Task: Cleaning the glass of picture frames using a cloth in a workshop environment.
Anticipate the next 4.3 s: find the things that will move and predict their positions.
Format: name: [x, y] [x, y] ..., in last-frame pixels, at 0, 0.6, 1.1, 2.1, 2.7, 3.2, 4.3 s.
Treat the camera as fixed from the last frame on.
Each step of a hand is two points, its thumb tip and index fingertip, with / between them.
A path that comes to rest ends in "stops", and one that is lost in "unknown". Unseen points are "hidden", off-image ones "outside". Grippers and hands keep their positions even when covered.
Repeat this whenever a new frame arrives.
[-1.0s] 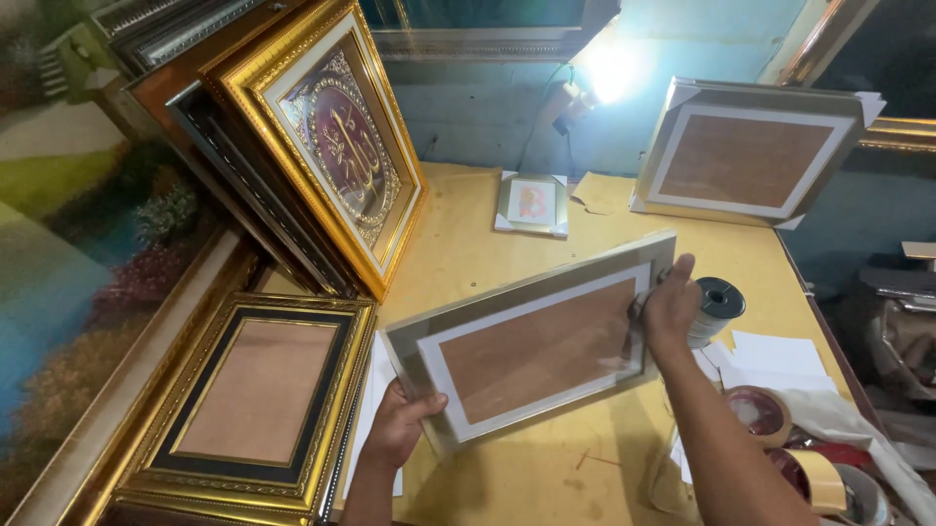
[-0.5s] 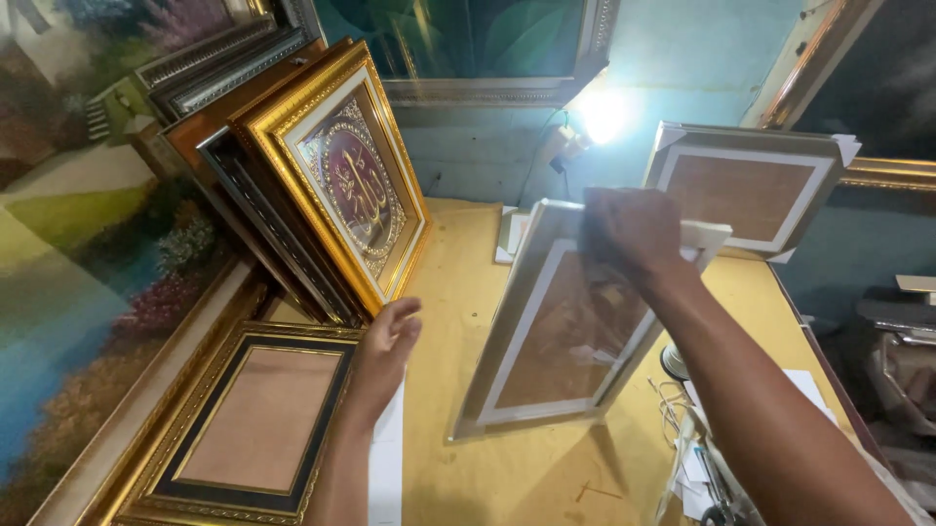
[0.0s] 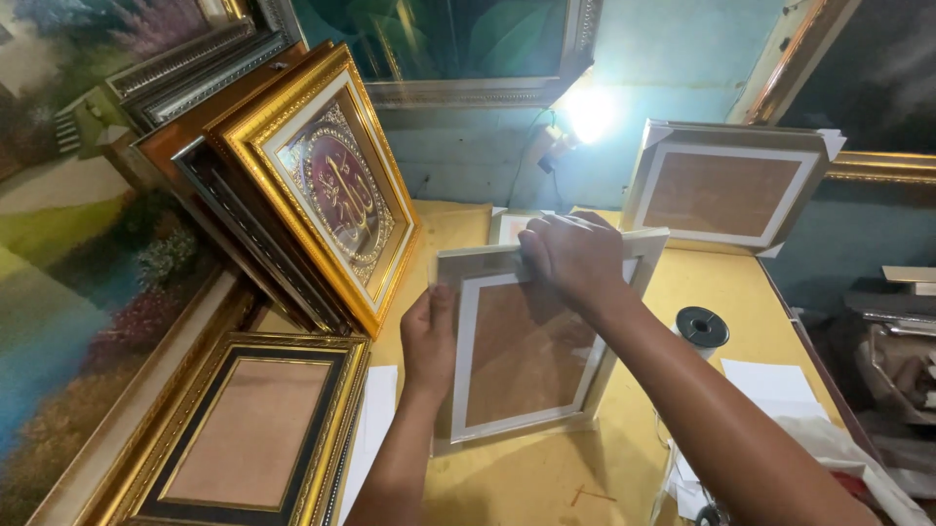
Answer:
silver picture frame with white mat: [532, 340] [510, 349] [509, 350] [510, 342] [574, 316] [537, 349] [500, 398]
small grey cleaning cloth: [532, 259] [587, 271] [588, 272] [605, 316] [617, 249] [532, 300] [536, 372]
left hand: [437, 292]/[460, 300] [400, 323]/[428, 337] [406, 319]/[423, 341] [403, 308]/[429, 323] [384, 341]/[441, 321] [460, 326]/[453, 364] [402, 379]/[412, 375]
right hand: [527, 238]/[542, 246] [590, 237]/[596, 262] [587, 239]/[597, 260] [645, 275]/[613, 275] [636, 220]/[623, 239] [538, 263]/[538, 289] [532, 363]/[532, 352]

